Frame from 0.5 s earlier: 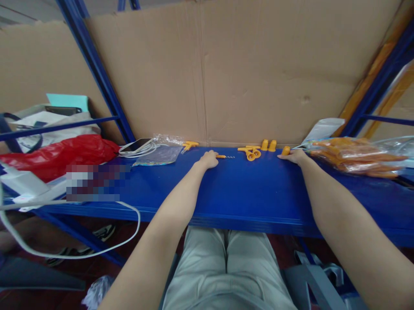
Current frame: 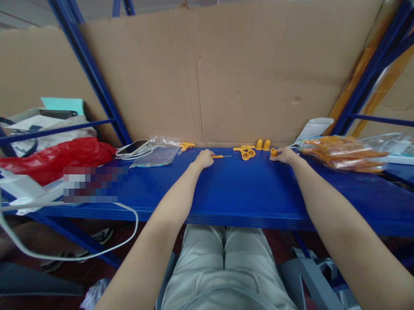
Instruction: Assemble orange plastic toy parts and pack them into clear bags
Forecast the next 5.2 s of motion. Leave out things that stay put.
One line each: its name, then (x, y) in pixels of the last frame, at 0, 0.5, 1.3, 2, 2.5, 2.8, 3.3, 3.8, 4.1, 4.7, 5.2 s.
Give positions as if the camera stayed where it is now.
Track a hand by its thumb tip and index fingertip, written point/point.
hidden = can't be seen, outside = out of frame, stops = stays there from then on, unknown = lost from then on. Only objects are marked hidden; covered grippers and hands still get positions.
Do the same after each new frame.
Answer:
orange T-handle corkscrew: (218, 157) (217, 157) (225, 159) (227, 157) (226, 156) stops
orange plastic cap: hidden hidden (249, 157) (243, 154) (241, 155) stops
left hand: (210, 158)/(214, 155) (218, 159)/(214, 162) (221, 162)/(221, 158) (225, 160)/(224, 156) (224, 160)/(223, 155) stops

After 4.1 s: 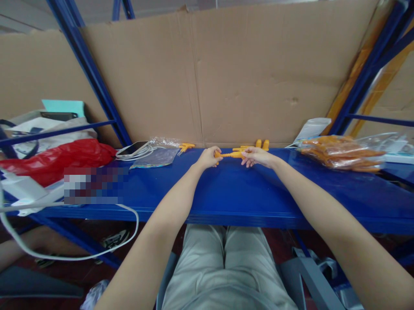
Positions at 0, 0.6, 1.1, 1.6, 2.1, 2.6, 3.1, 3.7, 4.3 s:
right hand: (239, 152)/(239, 155) (241, 145)/(239, 158) (240, 151)/(239, 155) (239, 156)/(238, 152) (237, 153)/(240, 159) (237, 152)/(240, 157) (236, 152)/(241, 160) (237, 165)/(237, 161) (235, 163)/(239, 163)

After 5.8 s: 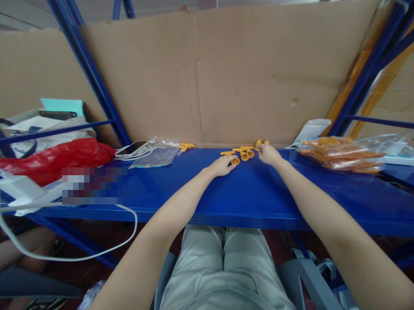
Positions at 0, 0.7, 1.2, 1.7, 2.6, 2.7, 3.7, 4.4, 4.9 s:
orange T-handle corkscrew: (183, 149) (183, 149) (183, 149) (183, 149) (183, 148) (183, 149) (214, 155) (217, 161) (217, 161)
left hand: (235, 166)/(237, 158) (237, 164)/(240, 156) (237, 163)/(240, 162) (214, 151)/(215, 146) (193, 156)/(190, 152) (194, 157)/(192, 152) (211, 160)/(215, 155) (214, 161)/(215, 160) (216, 161)/(216, 160)
right hand: (258, 151)/(254, 149) (250, 160)/(245, 153) (250, 161)/(246, 152) (249, 161)/(245, 152) (249, 161)/(244, 152) (249, 161)/(245, 152) (249, 161)/(244, 152) (249, 161)/(245, 152) (255, 156)/(249, 152)

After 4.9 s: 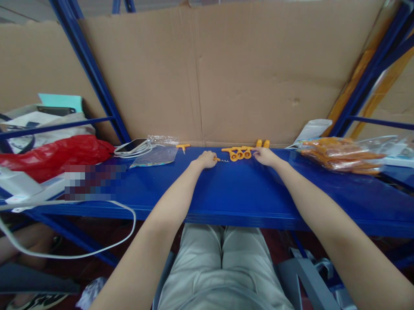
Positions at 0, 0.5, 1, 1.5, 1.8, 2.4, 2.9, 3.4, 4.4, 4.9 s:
orange plastic cap: (267, 144) (267, 144) (264, 146) (267, 147) (266, 149) (269, 151) (272, 152) (267, 152) (257, 153) (248, 148)
left hand: (215, 159)/(216, 159) (215, 160)/(216, 159) (217, 160)/(216, 160) (217, 160)/(217, 160) (217, 160)/(216, 159) (216, 160)/(216, 159) (214, 160)/(216, 158) (210, 160)/(213, 157) (213, 157)/(211, 151) (214, 158)/(214, 151)
right hand: (255, 155)/(249, 151) (272, 154)/(273, 147) (266, 151)/(261, 140) (267, 149)/(265, 147) (266, 151)/(264, 149) (264, 154)/(262, 147) (264, 157)/(268, 157) (262, 157)/(262, 155) (260, 157)/(259, 154) (251, 153)/(249, 146)

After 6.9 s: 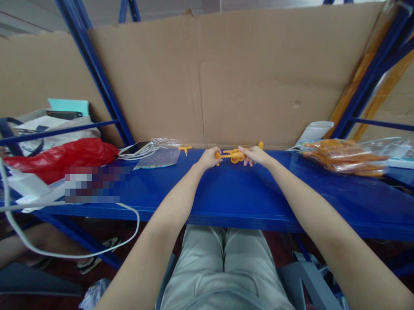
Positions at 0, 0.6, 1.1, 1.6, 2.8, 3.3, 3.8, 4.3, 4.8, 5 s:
right hand: (237, 147)/(241, 159) (237, 151)/(236, 155) (238, 147)/(240, 159) (238, 149)/(241, 158) (238, 148)/(238, 158) (237, 152)/(239, 158) (235, 155)/(237, 152) (237, 147)/(239, 161) stops

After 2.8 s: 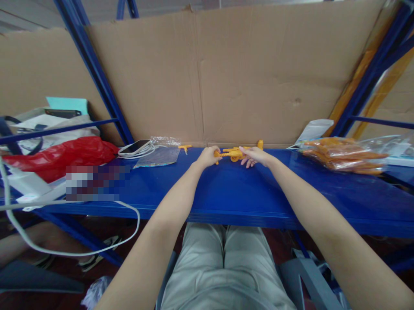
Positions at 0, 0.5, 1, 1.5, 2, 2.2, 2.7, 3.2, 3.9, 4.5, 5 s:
orange plastic cap: (236, 153) (235, 154) (235, 154) (236, 153) (235, 154) (235, 154) (234, 155) (227, 160) (229, 161) (225, 156) (225, 156)
left hand: (220, 159)/(220, 154) (220, 159)/(219, 154) (219, 158)/(219, 154) (219, 158)/(219, 153) (219, 158)/(219, 154) (219, 158)/(219, 154) (218, 158)/(219, 153) (212, 158)/(219, 151) (228, 158)/(225, 158) (225, 162)/(226, 154) (198, 154)/(195, 149)
right hand: (237, 147)/(238, 157) (236, 150)/(239, 157) (235, 154)/(236, 151) (237, 145)/(239, 159) (235, 153)/(237, 156) (236, 150)/(239, 158) (239, 146)/(240, 153) (248, 154)/(246, 155) stops

